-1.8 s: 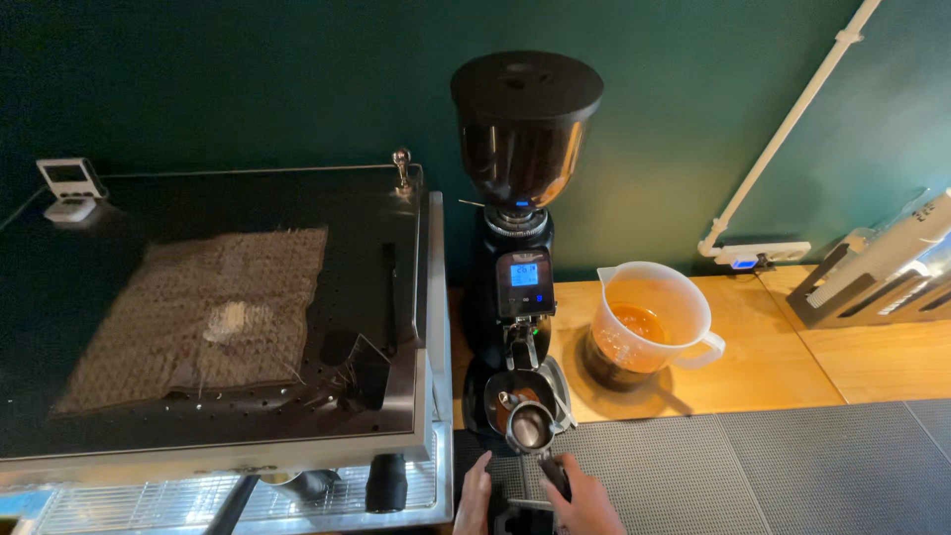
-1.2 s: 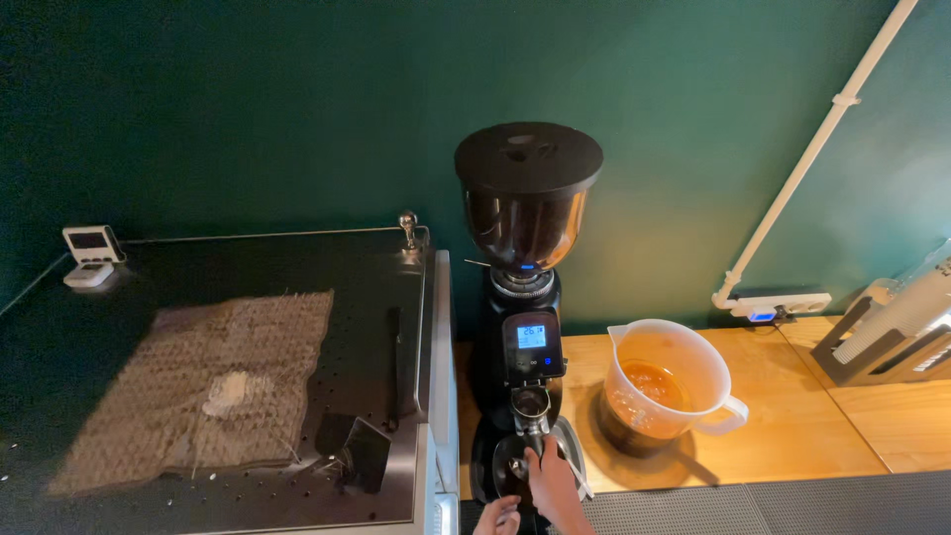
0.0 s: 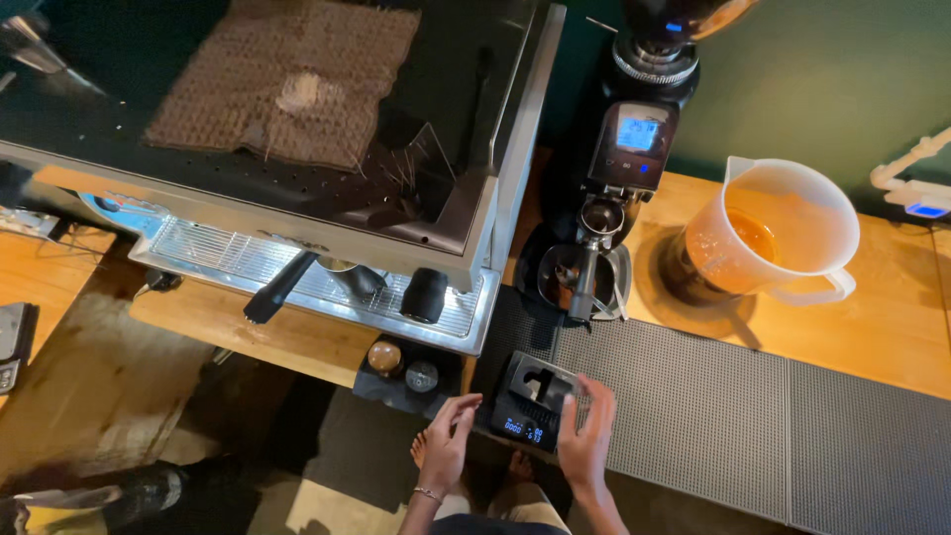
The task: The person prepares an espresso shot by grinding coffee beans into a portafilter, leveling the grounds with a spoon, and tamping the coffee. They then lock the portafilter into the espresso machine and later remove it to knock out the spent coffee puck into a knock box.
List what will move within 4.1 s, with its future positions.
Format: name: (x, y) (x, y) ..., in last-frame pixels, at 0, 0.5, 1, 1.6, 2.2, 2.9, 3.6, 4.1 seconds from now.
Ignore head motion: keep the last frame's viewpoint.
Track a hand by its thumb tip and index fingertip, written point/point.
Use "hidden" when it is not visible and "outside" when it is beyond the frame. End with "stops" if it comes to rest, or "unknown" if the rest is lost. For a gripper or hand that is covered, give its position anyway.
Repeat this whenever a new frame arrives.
left hand: (469, 408)/(482, 398) (416, 407)/(428, 399) (371, 376)/(377, 363) stops
right hand: (570, 399)/(579, 377) (469, 429)/(469, 414) (456, 397)/(463, 385) (447, 398)/(446, 388) (451, 399)/(448, 390) stops

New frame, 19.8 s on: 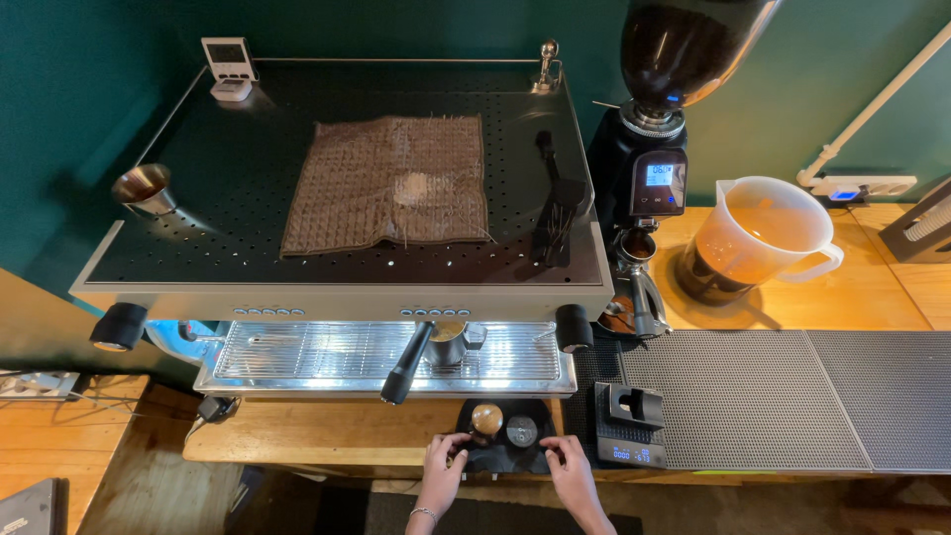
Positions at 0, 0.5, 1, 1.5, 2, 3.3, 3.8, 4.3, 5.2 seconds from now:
spouted steel portafilter with black handle: (412, 354) (412, 354) (412, 354) (412, 354) (412, 354) (412, 354) (414, 353) (393, 341) (391, 455)
small steel pitcher: (447, 342) (447, 342) (447, 342) (447, 342) (454, 341) (371, 347) (365, 354) stops
left hand: (464, 451)/(472, 438) (465, 451)/(471, 437) (458, 446)/(467, 433) (434, 378)/(398, 345) (448, 363)/(420, 321) (377, 372)/(346, 330) (366, 397)/(351, 366) (363, 423)/(360, 395) (366, 533)/(363, 513)
right hand: (549, 450)/(539, 444) (549, 451)/(540, 445) (552, 445)/(544, 436) (478, 363)/(490, 334) (489, 338)/(482, 325) (418, 360)/(414, 339) (408, 326)/(409, 351) (385, 322)/(384, 334) (378, 496)/(394, 516)

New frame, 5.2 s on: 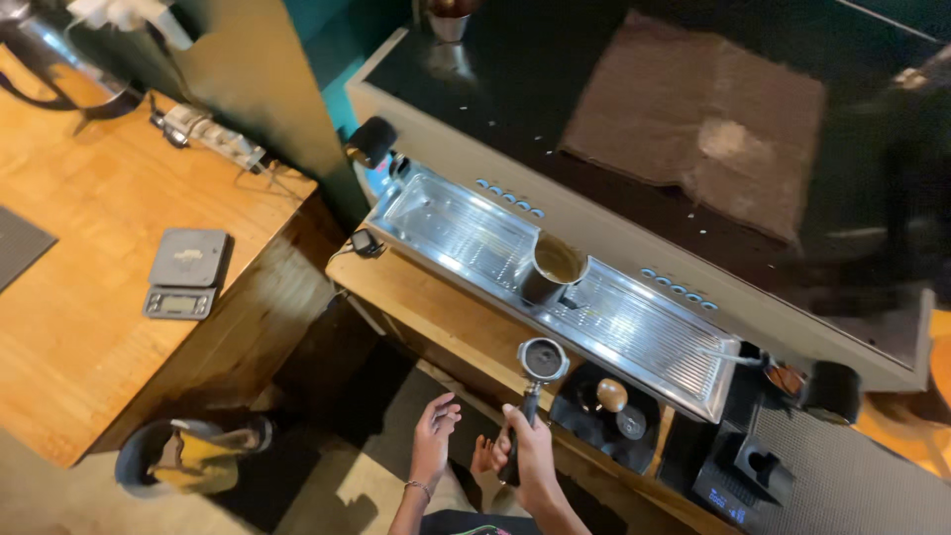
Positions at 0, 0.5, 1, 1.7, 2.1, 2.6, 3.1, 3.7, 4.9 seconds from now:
spouted steel portafilter with black handle: (536, 382) (278, 406) (182, 439) (152, 452) (139, 456) (150, 451) (140, 448) (120, 458) (112, 447)
brown wiping cloth: (205, 453) (205, 453) (226, 451) (189, 492) (191, 493) (201, 493) (200, 464) (236, 458) (190, 459)
left hand: (451, 415)/(453, 397) (278, 436)/(273, 421) (204, 439)/(199, 457) (91, 480)/(153, 510) (106, 518)/(143, 520) (120, 517)/(149, 518) (187, 481)/(198, 498) (196, 473)/(210, 467) (137, 478)/(130, 462)
right hand: (505, 407)/(513, 433) (280, 444)/(301, 454) (203, 471)/(217, 475) (195, 459)/(196, 450) (182, 465)/(186, 449) (191, 463)/(194, 449) (172, 470)/(176, 462) (159, 484)/(158, 481) (150, 471)/(152, 468)

